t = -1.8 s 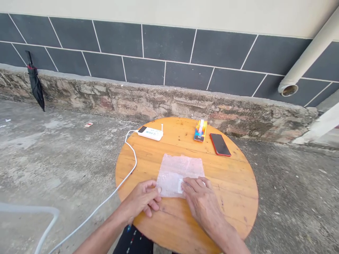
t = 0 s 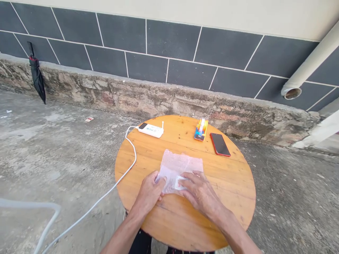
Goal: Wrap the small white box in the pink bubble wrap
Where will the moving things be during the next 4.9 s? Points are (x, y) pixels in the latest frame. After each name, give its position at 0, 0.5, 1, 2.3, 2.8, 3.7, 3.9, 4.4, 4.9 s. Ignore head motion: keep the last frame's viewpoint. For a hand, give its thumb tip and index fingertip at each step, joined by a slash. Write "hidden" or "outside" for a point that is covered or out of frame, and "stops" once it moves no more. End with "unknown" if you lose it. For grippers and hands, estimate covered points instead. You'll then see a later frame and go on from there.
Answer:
pink bubble wrap sheet: (180, 172) (179, 172) (182, 171) (189, 171) (188, 171) (190, 178) stops
left hand: (168, 177)/(166, 181) (168, 176)/(165, 182) (172, 178)/(172, 181) (175, 187)/(184, 186) (178, 190)/(186, 193) (180, 189)/(184, 197) (179, 189)/(184, 195) (178, 189)/(181, 198) (180, 189)/(181, 197)
right hand: (184, 189)/(179, 185) (183, 189)/(179, 185) (182, 189)/(179, 187) (183, 193)/(182, 173) (182, 193)/(183, 165) (208, 199)/(209, 197) (202, 192)/(203, 194) (196, 189)/(199, 199) (195, 191)/(199, 197)

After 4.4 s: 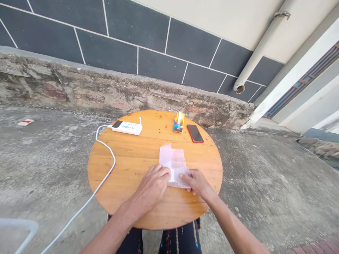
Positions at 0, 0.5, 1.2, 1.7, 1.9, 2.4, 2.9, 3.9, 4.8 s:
right hand: (180, 175)/(183, 182) (179, 177)/(183, 181) (174, 179)/(172, 177) (174, 181)/(174, 165) (177, 181)/(174, 167) (174, 182)/(172, 161) (181, 164)/(174, 159) (172, 163)/(172, 168) (176, 168)/(168, 166)

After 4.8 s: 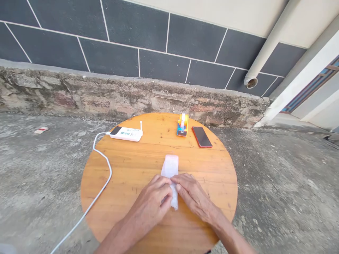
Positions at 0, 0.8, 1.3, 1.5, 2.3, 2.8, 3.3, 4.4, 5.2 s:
small white box: (169, 189) (170, 190) (171, 191) (171, 196) (168, 207) (169, 206) (169, 193) (167, 194) (166, 193)
pink bubble wrap sheet: (171, 181) (171, 180) (172, 181) (172, 186) (168, 198) (169, 197) (168, 194) stops
left hand: (168, 194)/(171, 203) (168, 193)/(168, 202) (167, 194)/(169, 202) (167, 200)/(169, 208) (166, 220)/(175, 203) (165, 208)/(172, 205) (165, 198)/(168, 183) (159, 192)/(163, 182) (163, 193)/(164, 185)
right hand: (178, 186)/(169, 182) (176, 197)/(170, 184) (174, 203)/(168, 188) (175, 211)/(168, 195) (171, 206)/(169, 205) (172, 222)/(167, 194) (170, 204)/(169, 200) (167, 186)/(167, 193) (171, 168)/(170, 174)

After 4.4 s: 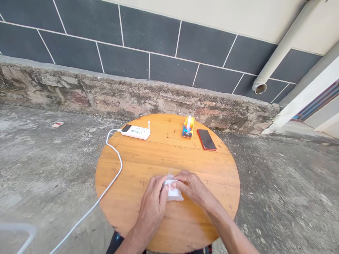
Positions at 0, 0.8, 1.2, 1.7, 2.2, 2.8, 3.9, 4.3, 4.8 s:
right hand: (173, 182)/(172, 188) (176, 166)/(175, 172) (170, 168)/(168, 167) (168, 170)/(170, 173) (172, 168)/(172, 171) (174, 169)/(173, 174) (176, 177)/(173, 184) (175, 180)/(172, 187) (173, 181)/(173, 191)

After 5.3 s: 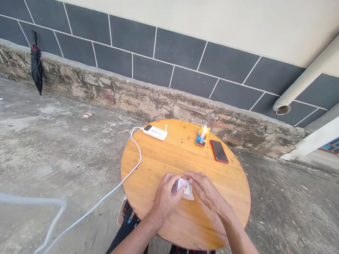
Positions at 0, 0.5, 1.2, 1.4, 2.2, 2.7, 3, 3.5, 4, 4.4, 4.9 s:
left hand: (182, 187)/(184, 179) (183, 186)/(184, 179) (179, 193)/(183, 176) (178, 191)/(181, 174) (181, 192)/(183, 176) (180, 192)/(183, 176) (180, 192)/(183, 176) (179, 192)/(183, 175) (179, 193)/(182, 176) (171, 189)/(172, 175) (175, 193)/(178, 187)
right hand: (191, 180)/(184, 175) (191, 181)/(184, 174) (191, 200)/(192, 178) (189, 195)/(189, 177) (188, 192)/(185, 178) (191, 192)/(187, 179) (191, 190)/(185, 177) (192, 189)/(187, 179) (201, 197)/(197, 185) (201, 204)/(200, 189) (197, 196)/(192, 189)

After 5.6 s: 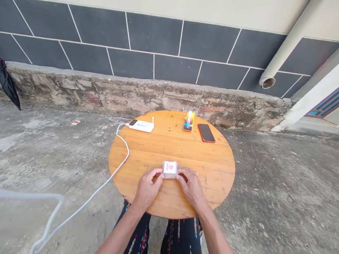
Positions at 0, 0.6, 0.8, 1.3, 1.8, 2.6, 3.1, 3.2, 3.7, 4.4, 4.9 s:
left hand: (162, 174)/(164, 172) (159, 167)/(161, 157) (161, 166)/(164, 158) (153, 160)/(161, 153) (149, 160)/(158, 154) (151, 160)/(156, 158) (156, 163)/(158, 159) (157, 163)/(158, 159) (158, 165)/(160, 160) (158, 164)/(160, 160) (162, 166)/(162, 160)
right hand: (179, 175)/(176, 174) (174, 171)/(180, 159) (170, 171)/(178, 161) (186, 171)/(188, 161) (207, 172)/(205, 163) (212, 180)/(208, 172) unknown

